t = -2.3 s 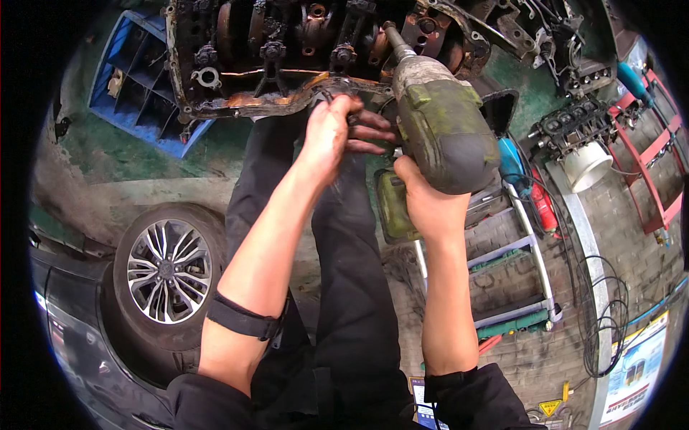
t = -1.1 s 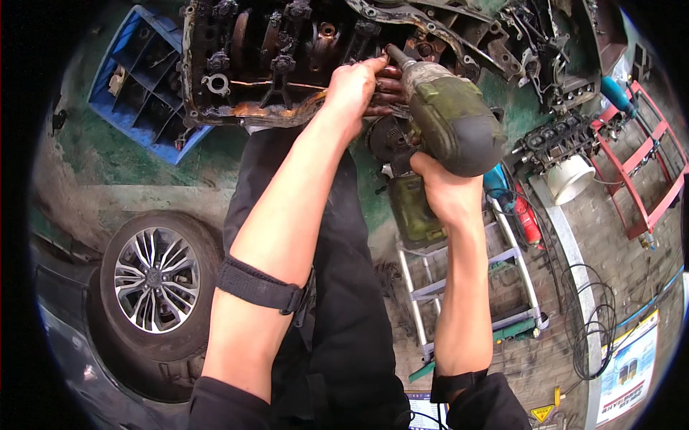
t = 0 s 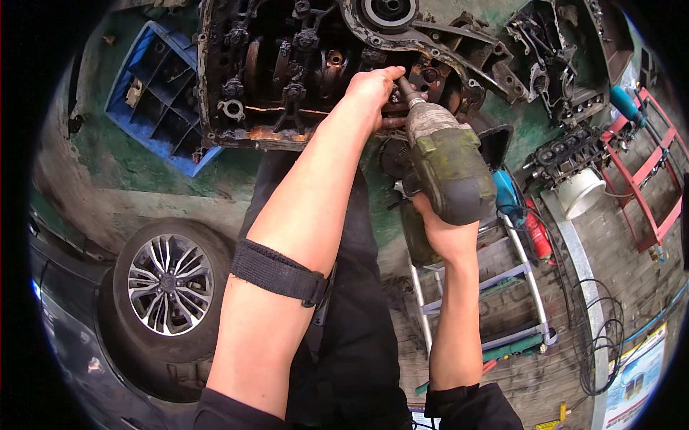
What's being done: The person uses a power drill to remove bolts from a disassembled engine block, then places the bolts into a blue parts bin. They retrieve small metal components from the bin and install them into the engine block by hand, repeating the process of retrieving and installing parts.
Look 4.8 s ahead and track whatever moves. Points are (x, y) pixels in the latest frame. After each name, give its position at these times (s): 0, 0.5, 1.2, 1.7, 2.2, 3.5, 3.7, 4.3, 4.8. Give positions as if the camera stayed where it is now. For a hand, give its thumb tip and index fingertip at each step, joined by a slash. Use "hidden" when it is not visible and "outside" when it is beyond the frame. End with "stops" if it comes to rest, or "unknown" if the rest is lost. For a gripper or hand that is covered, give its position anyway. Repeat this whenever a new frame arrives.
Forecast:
green cordless impact drill: (447, 167) (426, 173) (432, 204) (498, 254) (455, 149) hidden hidden hidden hidden
bunch of metal bolts: hidden hidden (386, 91) (372, 114) (355, 150) (328, 185) (337, 188) (333, 190) (333, 184)
left hand: (399, 67)/(408, 83) (396, 68)/(405, 83) (396, 72)/(403, 82) (393, 106)/(394, 118) (372, 153)/(375, 157) (342, 182)/(350, 186) (352, 190)/(358, 200) (346, 195)/(353, 207) (350, 187)/(357, 198)
right hand: (418, 194)/(423, 175) (394, 194)/(434, 153) (401, 226)/(414, 205) (465, 263)/(480, 239) (470, 97)/(488, 96) (384, 107)/(402, 53) (383, 102)/(403, 51) (386, 101)/(400, 56) (388, 104)/(406, 61)

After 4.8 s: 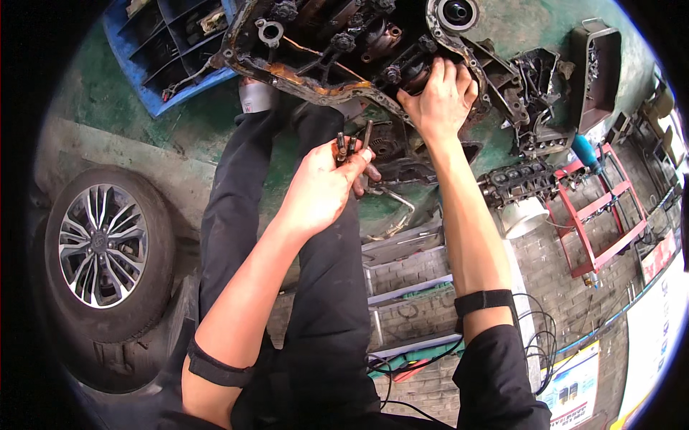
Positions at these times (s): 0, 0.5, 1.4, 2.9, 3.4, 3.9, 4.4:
bunch of metal bolts: (351, 145) (367, 152) (372, 124) (337, 174) (357, 202) (302, 198) (234, 165)
left hand: (370, 152)/(371, 166) (386, 160)/(384, 170) (390, 129)/(389, 139) (337, 188)/(337, 188) (361, 221)/(367, 216) (312, 217)/(314, 188) (245, 175)/(243, 163)
right hand: (403, 91)/(438, 59) (399, 85)/(433, 62) (400, 90)/(431, 66) (344, 183)/(340, 156) (359, 203)/(357, 187) (303, 209)/(297, 193) (233, 167)/(237, 159)

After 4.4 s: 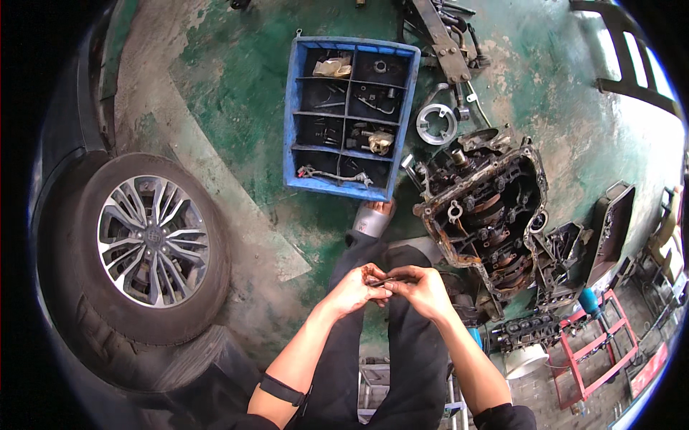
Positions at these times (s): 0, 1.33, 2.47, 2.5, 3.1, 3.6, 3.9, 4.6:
bunch of metal bolts: (384, 281) (395, 69) hidden hidden hidden hidden hidden hidden
curved metal bearing cap: (493, 234) (493, 234) (493, 234) (493, 234) (495, 231) (494, 237) (493, 242) (490, 252)
left hand: (390, 291)/(387, 281) (278, 226)/(279, 222) (406, 244)/(401, 237) (407, 252)/(402, 244) (471, 236)/(496, 221) (469, 222)/(494, 214) (477, 224)/(495, 218) (478, 254)/(499, 226)
right hand: (389, 283)/(388, 277) (394, 66)/(397, 64) (507, 271)/(513, 263) (509, 272)/(518, 264) (482, 257)/(505, 242) (494, 249)/(499, 243) (492, 253)/(500, 246) (496, 255)/(505, 246)

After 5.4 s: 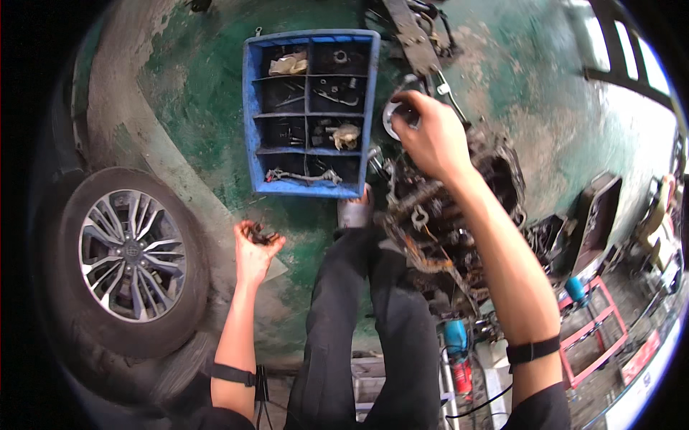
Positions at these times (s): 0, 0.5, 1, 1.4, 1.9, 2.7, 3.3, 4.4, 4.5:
curved metal bearing cap: (259, 234) (263, 264) (266, 265) (261, 260) (259, 239) (267, 224) (278, 212) (399, 380) (405, 386)
curved metal bearing cap: (407, 111) (346, 57) (336, 60) (342, 64) (350, 57) (355, 55) hidden hidden hidden
single long metal bolt: hidden hidden hidden hidden hidden hidden (337, 90) (450, 368) (449, 380)
left hand: (282, 238)/(253, 223) (279, 270)/(255, 254) (282, 273)/(260, 257) (278, 267)/(255, 250) (279, 252)/(247, 222) (288, 237)/(257, 204) (294, 222)/(268, 186) (393, 380)/(382, 334) (397, 381)/(393, 342)
right hand: (397, 117)/(401, 98) (345, 66)/(339, 60) (345, 67)/(332, 60) (346, 68)/(346, 65) (353, 67)/(355, 62) (355, 65)/(362, 61) (337, 88)/(347, 82) (436, 385)/(452, 343) (443, 398)/(462, 359)

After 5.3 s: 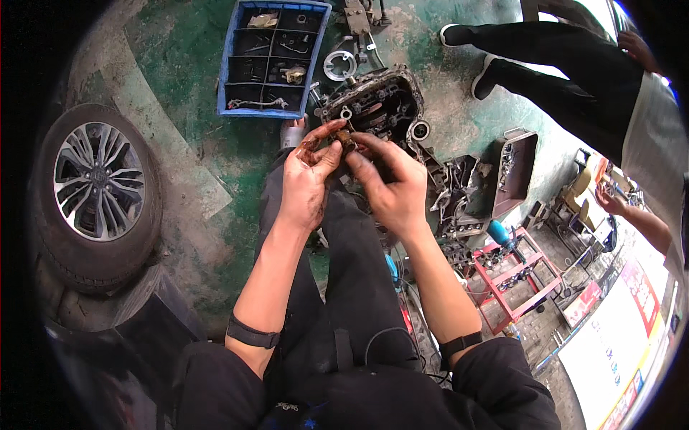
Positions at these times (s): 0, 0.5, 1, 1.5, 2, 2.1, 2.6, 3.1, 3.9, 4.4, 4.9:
curved metal bearing cap: (343, 141) (337, 156) (336, 152) (336, 146) (278, 89) (272, 85) (280, 66) (309, 16) (306, 19) stops
single long metal bolt: (366, 143) (366, 156) (351, 165) hidden hidden hidden hidden hidden (247, 143) stops
left hand: (338, 140)/(341, 122) (315, 139)/(325, 126) (318, 133)/(323, 124) (320, 131)/(324, 122) (269, 78)/(265, 78) (265, 76)/(260, 78) (269, 63)/(267, 62) (239, 118)/(243, 120) (253, 134)/(256, 136) (250, 136)/(254, 138) (256, 134)/(259, 137)
right hand: (350, 158)/(360, 132) (371, 169)/(371, 151) (353, 182)/(358, 165) (331, 171)/(342, 151) (275, 101)/(287, 93) (271, 92)/(280, 85) (280, 71)/(286, 67) (304, 18)/(315, 18) (293, 29)/(295, 28) (311, 24)/(308, 22) (307, 31)/(308, 32)

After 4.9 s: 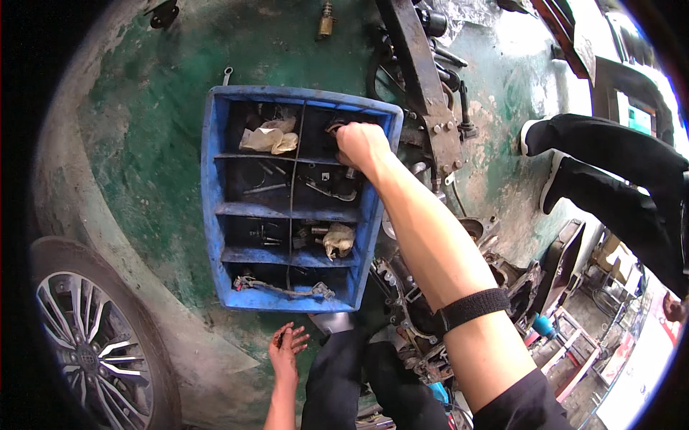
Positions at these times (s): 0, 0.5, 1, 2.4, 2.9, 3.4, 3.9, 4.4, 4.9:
single long metal bolt: (281, 339) (271, 323) (255, 242) (375, 354) hidden hidden hidden hidden hidden
left hand: (288, 327)/(291, 323) (277, 309)/(277, 299) (236, 206)/(259, 207) (373, 330)/(377, 328) (377, 378)/(374, 389) (408, 386)/(402, 396) (418, 383)/(408, 388) (419, 359)/(408, 366) (419, 359)/(408, 364)
right hand: (348, 149)/(348, 149) (309, 155)/(317, 140) (292, 144)/(299, 134) (380, 386)/(374, 375) (467, 364)/(485, 351) (461, 348)/(481, 338) (459, 346)/(478, 335) (461, 342)/(478, 333) (464, 337)/(476, 328)

